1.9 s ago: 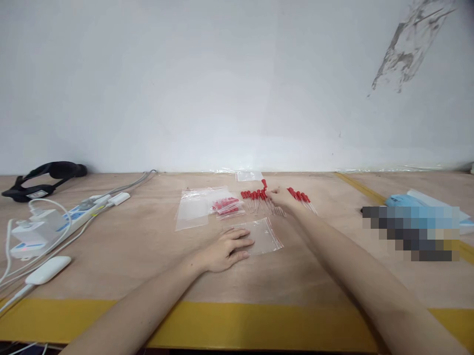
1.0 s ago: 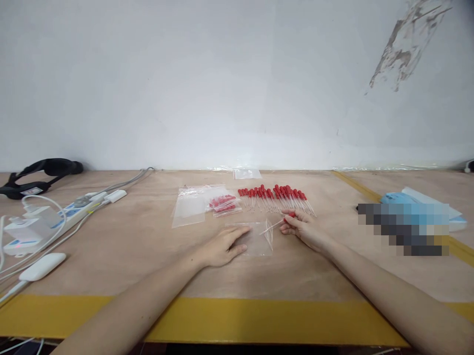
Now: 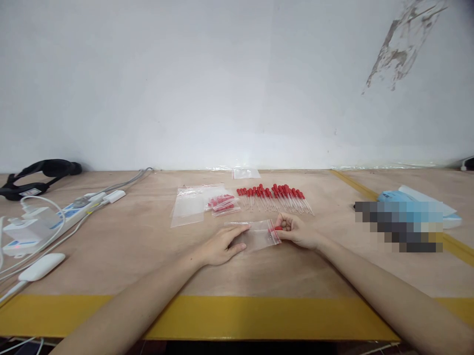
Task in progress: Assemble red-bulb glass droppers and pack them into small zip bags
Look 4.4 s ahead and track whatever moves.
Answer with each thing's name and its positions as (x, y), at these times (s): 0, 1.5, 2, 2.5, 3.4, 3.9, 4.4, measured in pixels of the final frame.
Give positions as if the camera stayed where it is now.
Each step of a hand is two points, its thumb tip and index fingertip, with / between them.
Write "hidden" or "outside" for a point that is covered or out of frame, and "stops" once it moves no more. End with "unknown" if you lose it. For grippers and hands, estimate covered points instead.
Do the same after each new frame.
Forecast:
red-bulb glass dropper: (268, 231) (262, 238) stops
red-bulb glass dropper: hidden (267, 191) (291, 213) (286, 218) (262, 236) stops
red-bulb glass dropper: hidden hidden hidden hidden hidden (275, 188) (289, 202)
left hand: (245, 246)/(252, 226) (241, 244)/(249, 237) (242, 243)/(249, 236) (242, 243)/(249, 234) (242, 243)/(246, 237) stops
right hand: (275, 235)/(280, 228) (267, 194)/(268, 187) (289, 212)/(298, 201) (286, 215)/(296, 210) (283, 214)/(283, 215) (269, 200)/(269, 196) (285, 200)/(296, 183)

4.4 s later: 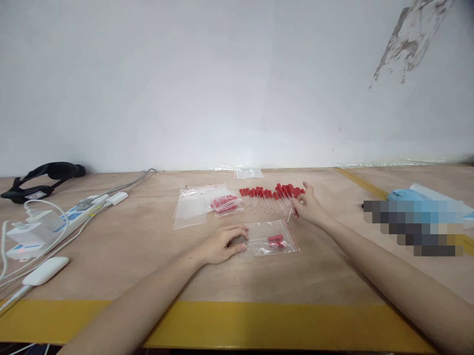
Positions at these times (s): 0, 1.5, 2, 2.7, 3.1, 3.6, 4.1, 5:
red-bulb glass dropper: (293, 202) (268, 234) (263, 235) (263, 235) (263, 235) hidden hidden hidden
red-bulb glass dropper: hidden hidden (278, 190) (298, 210) (279, 224) (275, 230) (263, 232) (263, 233)
left hand: (246, 247)/(249, 241) (246, 248)/(252, 232) (245, 247)/(252, 236) (245, 247)/(252, 235) (246, 247)/(253, 228) (246, 247)/(252, 228) (246, 246)/(252, 229) (245, 248)/(253, 232)
right hand: (290, 200)/(301, 183) (284, 232)/(276, 226) (278, 201)/(277, 199) (294, 208)/(305, 195) (287, 218)/(289, 217) (285, 231)/(286, 227) (278, 229)/(270, 229) (273, 198)/(275, 191)

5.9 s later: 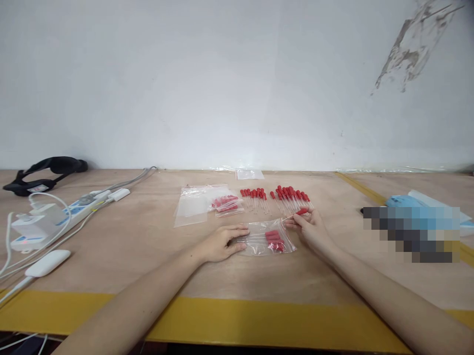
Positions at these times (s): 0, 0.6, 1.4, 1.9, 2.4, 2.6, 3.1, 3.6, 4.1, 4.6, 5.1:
small clear zip bag: (267, 238) (266, 237) (265, 236) (266, 234) (280, 225) (274, 199) (226, 204) stops
small clear zip bag: (191, 207) (191, 207) (191, 207) (191, 207) (191, 207) (191, 207) (189, 197) (189, 199) (186, 180) (258, 242) (258, 238)
red-bulb glass dropper: (294, 216) (276, 225) (264, 229) (261, 227) (274, 215) hidden hidden hidden hidden hidden hidden
red-bulb glass dropper: hidden hidden hidden hidden hidden hidden hidden hidden (270, 190) (296, 214) (291, 218)
left hand: (246, 246)/(253, 232) (247, 245)/(254, 229) (248, 246)/(255, 229) (247, 244)/(253, 230) (231, 217)/(236, 205) (219, 207)/(225, 204) (196, 205)/(201, 200) (194, 208)/(194, 212) (183, 189)/(190, 187) (247, 252)/(255, 235) (248, 250)/(256, 236)
right hand: (292, 214)/(302, 210) (281, 227)/(277, 224) (273, 224)/(273, 223) (279, 218)/(278, 223) (289, 208)/(282, 213) (293, 190)/(286, 188) (237, 194)/(238, 199) (260, 200)/(261, 198) (267, 195)/(270, 188) (288, 215)/(301, 197) (291, 212)/(301, 207)

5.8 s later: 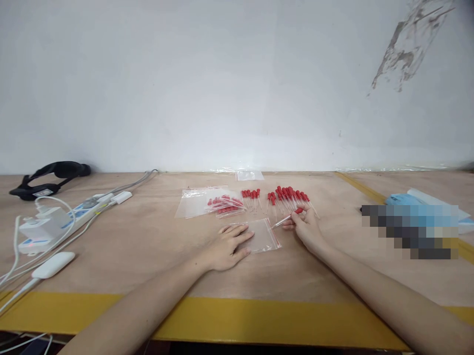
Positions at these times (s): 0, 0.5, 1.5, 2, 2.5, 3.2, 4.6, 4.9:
red-bulb glass dropper: (289, 218) (271, 233) (261, 241) stops
red-bulb glass dropper: hidden hidden hidden hidden (277, 194) (275, 225) (260, 238) (260, 238)
left hand: (250, 251)/(256, 233) (251, 250)/(256, 227) (246, 247)/(253, 234) (246, 246)/(253, 240) (246, 250)/(252, 235) (245, 246)/(251, 227) (246, 245)/(248, 243) (245, 247)/(253, 237)
right hand: (289, 210)/(298, 208) (279, 236)/(281, 231) (274, 224)/(278, 235) (281, 210)/(281, 210) (273, 205)/(274, 200) (283, 218)/(287, 215) unknown

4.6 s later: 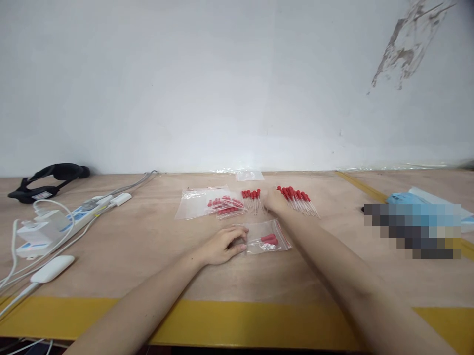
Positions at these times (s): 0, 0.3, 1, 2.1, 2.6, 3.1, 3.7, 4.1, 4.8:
red-bulb glass dropper: hidden (269, 194) (289, 220) (261, 233) (258, 233) (258, 233) (258, 233) (258, 233) hidden
red-bulb glass dropper: hidden hidden hidden hidden hidden (262, 191) (288, 216) (277, 229) (261, 234)
left hand: (247, 247)/(248, 245) (246, 248)/(254, 238) (247, 248)/(254, 237) (248, 248)/(254, 231) (247, 248)/(254, 240) (247, 249)/(255, 237) stops

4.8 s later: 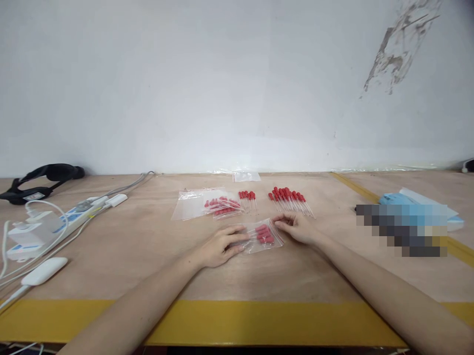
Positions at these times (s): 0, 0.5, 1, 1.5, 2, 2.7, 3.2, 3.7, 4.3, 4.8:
small clear zip bag: (258, 237) (259, 237) (256, 233) (255, 233) (251, 232) (254, 232) (254, 232) (259, 237) (272, 201) (219, 197)
red-bulb glass dropper: hidden hidden hidden (289, 215) (283, 221) (268, 234) (262, 237) hidden hidden hidden
left hand: (243, 248)/(253, 237) (243, 250)/(259, 247) (238, 249)/(259, 242) (239, 251)/(260, 250) (242, 251)/(260, 249) (243, 249)/(260, 248) (242, 247)/(258, 245) (243, 248)/(261, 248) (201, 206)/(199, 200) (194, 211)/(194, 211)
right hand: (276, 222)/(273, 222) (251, 202)/(255, 202) unknown

